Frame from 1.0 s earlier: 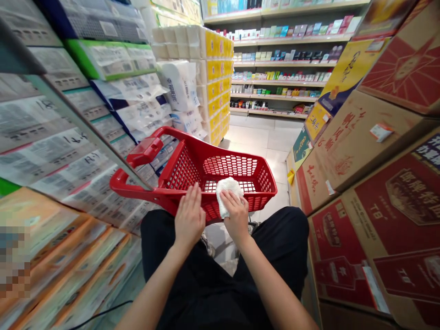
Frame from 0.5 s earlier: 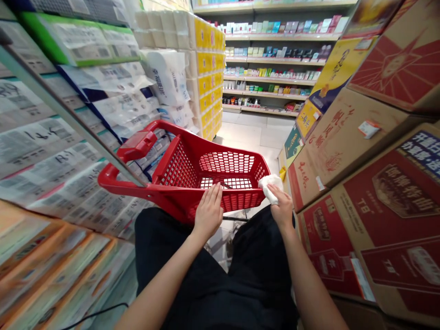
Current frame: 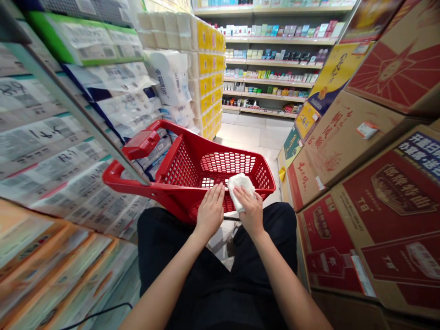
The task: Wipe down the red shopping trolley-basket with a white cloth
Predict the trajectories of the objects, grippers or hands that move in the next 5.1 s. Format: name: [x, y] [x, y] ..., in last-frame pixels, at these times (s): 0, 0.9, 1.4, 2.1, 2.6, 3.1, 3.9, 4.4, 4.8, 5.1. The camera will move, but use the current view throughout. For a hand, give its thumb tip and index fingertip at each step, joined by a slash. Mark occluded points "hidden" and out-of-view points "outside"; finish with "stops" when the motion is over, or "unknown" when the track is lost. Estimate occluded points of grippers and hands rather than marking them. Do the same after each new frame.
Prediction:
white cloth: [241, 189] [256, 190] [237, 188] [255, 191] [265, 190] [234, 189] [235, 189] [273, 191] [235, 190] [271, 192]
right hand: [245, 206]/[233, 189] [259, 207]/[249, 190] [237, 206]/[229, 188] [253, 210]/[246, 190] [267, 207]/[258, 191] [236, 208]/[224, 190] [235, 207]/[225, 190] [270, 206]/[264, 189] [236, 208]/[224, 191] [272, 207]/[264, 190]

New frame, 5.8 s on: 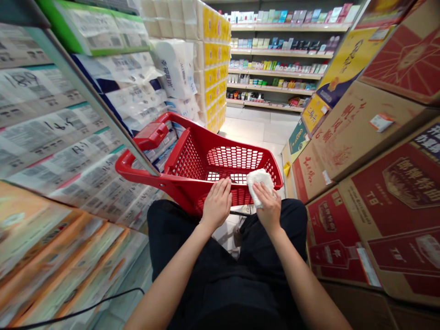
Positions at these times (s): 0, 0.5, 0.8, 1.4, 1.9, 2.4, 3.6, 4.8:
white cloth: [260, 184] [255, 183] [252, 183] [243, 182] [280, 183] [243, 182] [281, 186] [243, 184]
right hand: [261, 201]/[252, 186] [253, 200]/[245, 182] [257, 201]/[245, 185] [243, 197]/[235, 182] [281, 198]/[273, 183] [245, 198]/[234, 184] [277, 201]/[271, 185] [244, 203]/[232, 186]

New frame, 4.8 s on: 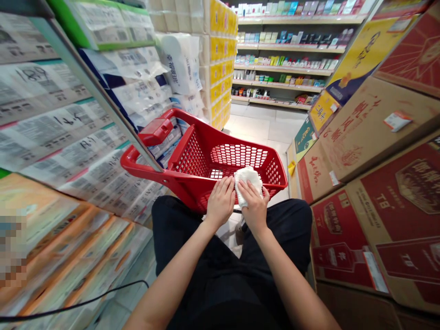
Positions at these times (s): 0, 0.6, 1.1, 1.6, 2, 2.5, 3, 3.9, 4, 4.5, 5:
white cloth: [247, 182] [271, 184] [271, 184] [249, 181] [279, 185] [245, 182] [287, 185] [286, 186] [287, 186] [253, 183] [278, 184]
right hand: [248, 201]/[236, 184] [267, 201]/[259, 183] [272, 201]/[263, 185] [249, 201]/[240, 182] [279, 201]/[270, 185] [245, 199]/[235, 182] [287, 201]/[279, 185] [285, 201]/[278, 185] [283, 202]/[278, 184] [255, 200]/[244, 185] [273, 201]/[267, 183]

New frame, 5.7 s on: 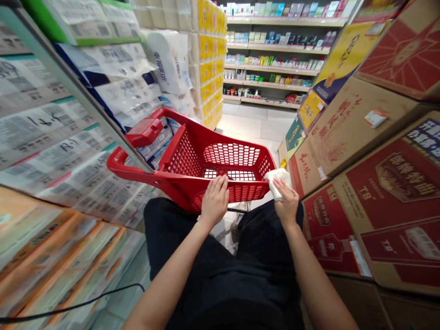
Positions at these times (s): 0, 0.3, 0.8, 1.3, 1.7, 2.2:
white cloth: [278, 182] [246, 181] [276, 182] [238, 181] [282, 183] [239, 180]
right hand: [278, 197]/[271, 182] [245, 197]/[236, 181] [275, 197]/[268, 183] [237, 198]/[226, 182] [279, 198]/[273, 183] [236, 198]/[227, 181]

